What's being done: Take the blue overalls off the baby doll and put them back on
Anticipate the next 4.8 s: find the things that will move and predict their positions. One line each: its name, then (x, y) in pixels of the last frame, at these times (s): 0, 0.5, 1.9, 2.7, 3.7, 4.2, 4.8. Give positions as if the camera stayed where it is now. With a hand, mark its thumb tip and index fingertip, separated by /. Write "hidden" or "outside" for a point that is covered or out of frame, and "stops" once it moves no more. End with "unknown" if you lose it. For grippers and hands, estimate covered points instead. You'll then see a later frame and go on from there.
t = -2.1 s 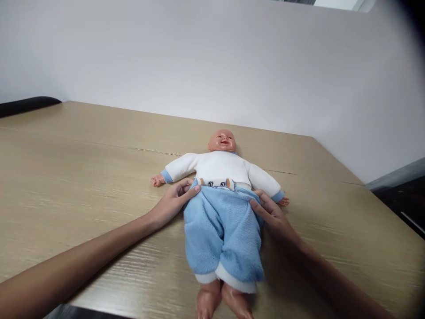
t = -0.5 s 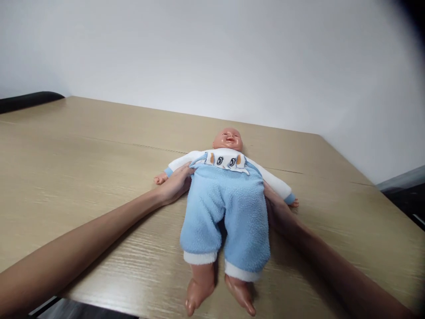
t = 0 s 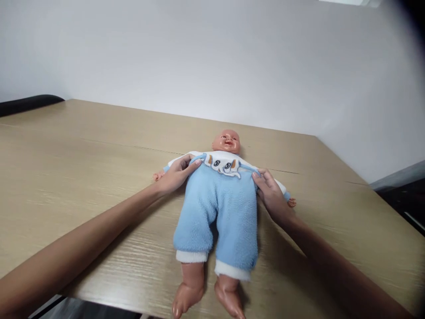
left hand: (203, 162)/(204, 167) (200, 166)/(204, 168) (191, 162)/(192, 162) (180, 165)/(181, 161) unknown
right hand: (251, 177)/(252, 182) (252, 180)/(240, 177) (195, 160)/(189, 159) (198, 157)/(191, 154) (214, 153)/(221, 155) (217, 151)/(223, 153) (217, 150)/(225, 153)

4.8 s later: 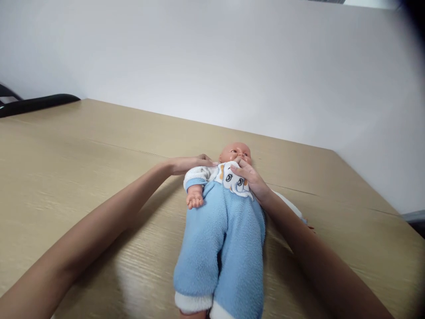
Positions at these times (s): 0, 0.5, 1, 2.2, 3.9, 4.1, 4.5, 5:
left hand: (218, 165)/(213, 166) (208, 179)/(213, 170) (201, 181)/(208, 168) (273, 195)/(275, 191) (249, 175)/(256, 172) (250, 176)/(256, 173) (255, 178)/(256, 173) (251, 184)/(250, 182)
right hand: (229, 166)/(236, 169) (230, 166)/(235, 167) (263, 197)/(265, 189) (264, 200)/(263, 183) unknown

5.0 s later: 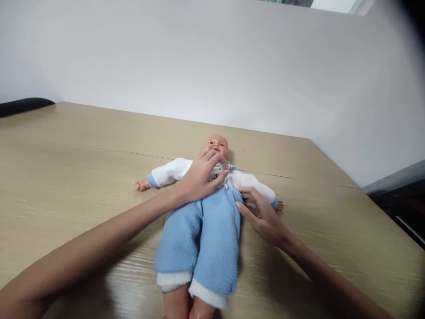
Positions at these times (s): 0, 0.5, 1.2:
left hand: (227, 171)/(226, 170) (184, 180)/(184, 184) (185, 171)/(186, 171)
right hand: (238, 201)/(236, 194) (245, 187)/(246, 195) (251, 194)/(254, 185)

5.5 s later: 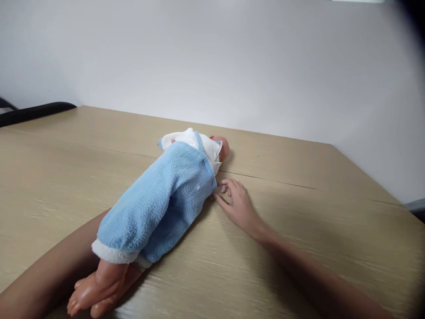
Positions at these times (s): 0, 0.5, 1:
baby doll in white top: (183, 173) (197, 176) (213, 179)
blue fleece overalls: (166, 199) (183, 205) (200, 212)
right hand: (217, 195)/(219, 192) (253, 235)/(272, 251) (260, 233)/(279, 243)

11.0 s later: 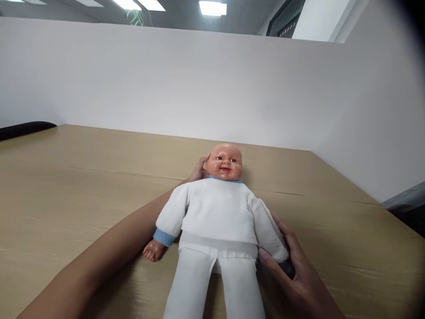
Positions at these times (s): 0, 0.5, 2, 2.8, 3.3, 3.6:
baby doll in white top: (219, 235) (217, 221) (217, 221) (216, 242) stops
right hand: (262, 248)/(271, 216) (260, 256)/(269, 219) (259, 260)/(266, 221) (266, 251)/(279, 219) outside outside

